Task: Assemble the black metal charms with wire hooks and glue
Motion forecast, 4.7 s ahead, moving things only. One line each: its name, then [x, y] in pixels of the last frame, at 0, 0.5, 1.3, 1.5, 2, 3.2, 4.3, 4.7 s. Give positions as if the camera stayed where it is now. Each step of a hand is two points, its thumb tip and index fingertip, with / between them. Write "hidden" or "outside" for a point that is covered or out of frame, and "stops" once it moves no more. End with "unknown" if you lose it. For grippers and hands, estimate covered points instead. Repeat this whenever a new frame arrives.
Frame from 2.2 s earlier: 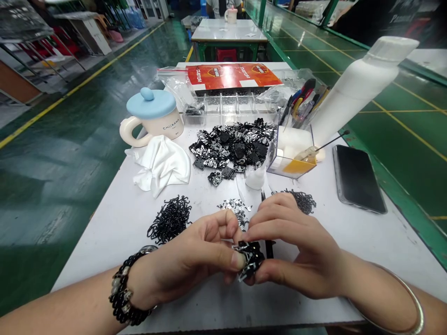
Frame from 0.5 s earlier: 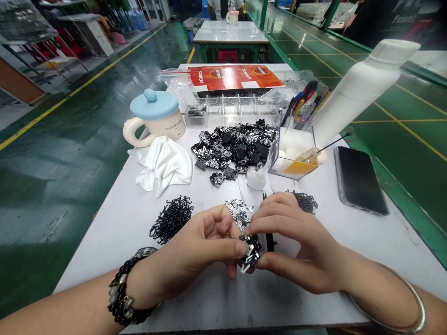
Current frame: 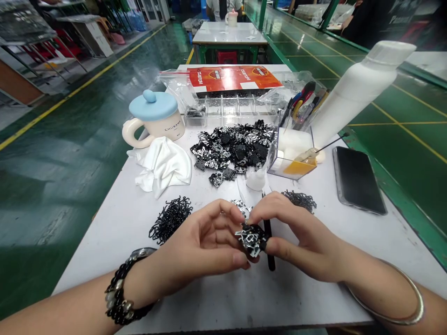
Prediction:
black metal charm: [251, 240] [247, 252] [247, 258] [247, 257] [248, 259] [247, 258] [246, 248] [247, 252]
left hand: [251, 260]/[244, 225] [236, 252]/[250, 244] [237, 250]/[252, 249] [236, 247]/[248, 248] [234, 251]/[244, 251] [231, 247]/[245, 240] [233, 244]/[241, 239] [233, 244]/[243, 244]
right hand: [262, 249]/[251, 230] [257, 253]/[242, 242] [254, 257]/[240, 245] [254, 255]/[241, 245] [255, 259]/[240, 246] [258, 262]/[244, 247] [251, 260]/[251, 242] [252, 264]/[252, 246]

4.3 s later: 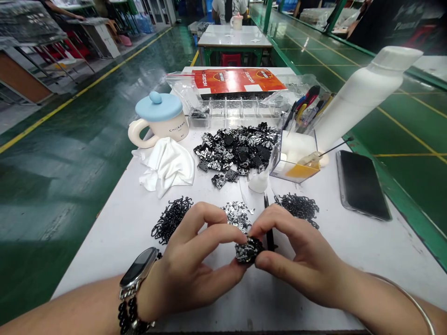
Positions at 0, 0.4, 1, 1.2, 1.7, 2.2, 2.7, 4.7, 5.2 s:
black metal charm: [248, 250] [249, 254] [249, 258] [249, 263] [251, 268] [252, 268] [255, 259] hidden hidden
left hand: [235, 246]/[244, 241] [235, 245]/[245, 246] [236, 250]/[245, 250] [235, 254]/[244, 255] [232, 258]/[248, 261] [236, 259]/[248, 262] [243, 277]/[253, 231] unknown
right hand: [254, 262]/[253, 244] [254, 266]/[254, 248] [256, 266]/[250, 247] [257, 268]/[244, 249] [256, 269]/[241, 252] [257, 268]/[242, 252] [266, 269]/[253, 241] [175, 219]/[184, 213] [185, 227]/[180, 224]

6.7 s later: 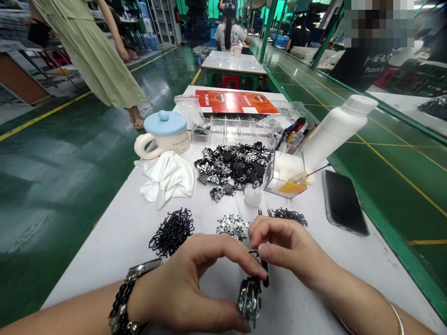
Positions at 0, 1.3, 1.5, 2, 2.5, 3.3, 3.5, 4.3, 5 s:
black metal charm: [249, 299] [255, 273] [256, 277] [259, 298] [258, 303] [257, 306] [257, 305] [259, 299] [254, 268]
black wire hook: [254, 253] [260, 260] [261, 265] hidden hidden hidden hidden hidden hidden
left hand: [240, 334]/[264, 278] [255, 293]/[263, 253] [255, 298]/[265, 259] [254, 327]/[271, 281] outside/[274, 285] outside/[274, 292] outside/[275, 291] [257, 322]/[270, 286] [249, 274]/[263, 250]
right hand: [257, 251]/[256, 249] [276, 258]/[269, 265] [278, 266]/[269, 270] unknown

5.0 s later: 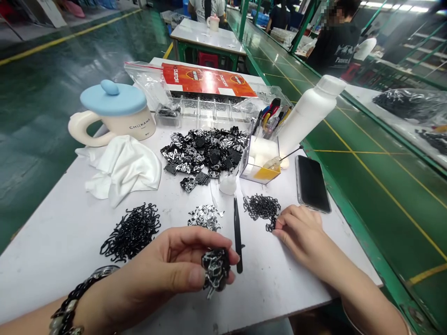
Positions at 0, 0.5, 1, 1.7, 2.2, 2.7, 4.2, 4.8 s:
black metal charm: [216, 268] [212, 261] [210, 254] [206, 246] [206, 239] [208, 238] stops
black wire hook: [271, 227] [283, 234] [245, 253] [212, 253] [212, 246] [217, 244] hidden hidden
left hand: [208, 278]/[229, 245] [209, 266]/[227, 240] [207, 258]/[225, 233] [205, 254]/[217, 229] [209, 240]/[216, 224] [208, 239]/[216, 223] [212, 236]/[217, 225] [211, 240]/[219, 229]
right hand: [278, 229]/[279, 232] [286, 238]/[288, 231] [250, 252]/[252, 247] [218, 260]/[212, 257] [217, 250]/[213, 244] [224, 243]/[220, 241] [220, 237]/[229, 246] [220, 246]/[219, 244]

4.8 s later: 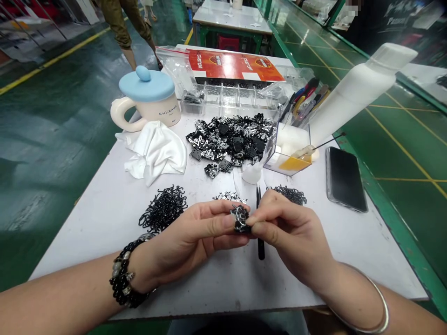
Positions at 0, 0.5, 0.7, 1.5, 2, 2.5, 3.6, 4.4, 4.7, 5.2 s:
black metal charm: [241, 220] [240, 220] [239, 219] [248, 226] [243, 237] [238, 242] [235, 226] [237, 233] stops
small white glue bottle: [251, 171] [251, 171] [251, 171] [251, 171] [251, 171] [251, 171] [251, 171] [304, 171] [312, 207] [306, 211]
left hand: [243, 220]/[249, 212] [240, 221]/[249, 211] [238, 217]/[249, 210] [239, 229]/[247, 201] [232, 250]/[263, 237] [226, 245]/[253, 233] [237, 229]/[236, 221] [236, 235]/[239, 227] stops
right hand: [251, 227]/[252, 225] [257, 228]/[249, 227] [263, 230]/[249, 226] [250, 240]/[248, 219] [248, 245]/[244, 228] [245, 243]/[238, 238] [259, 193]/[271, 191] [312, 165]/[304, 170] [302, 208]/[314, 213] [291, 214]/[304, 219]

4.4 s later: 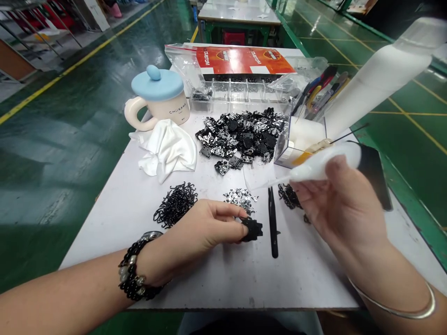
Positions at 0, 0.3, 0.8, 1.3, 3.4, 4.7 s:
small white glue bottle: [325, 164] [338, 201] [331, 205] [353, 205] [262, 166] [262, 166]
thin metal pick: [335, 140] [335, 140] [335, 140] [335, 140] [316, 192] hidden
right hand: [336, 157]/[324, 164] [326, 203]/[338, 209] [314, 209]/[327, 215] [335, 208]/[342, 211] [357, 175]/[401, 148] unknown

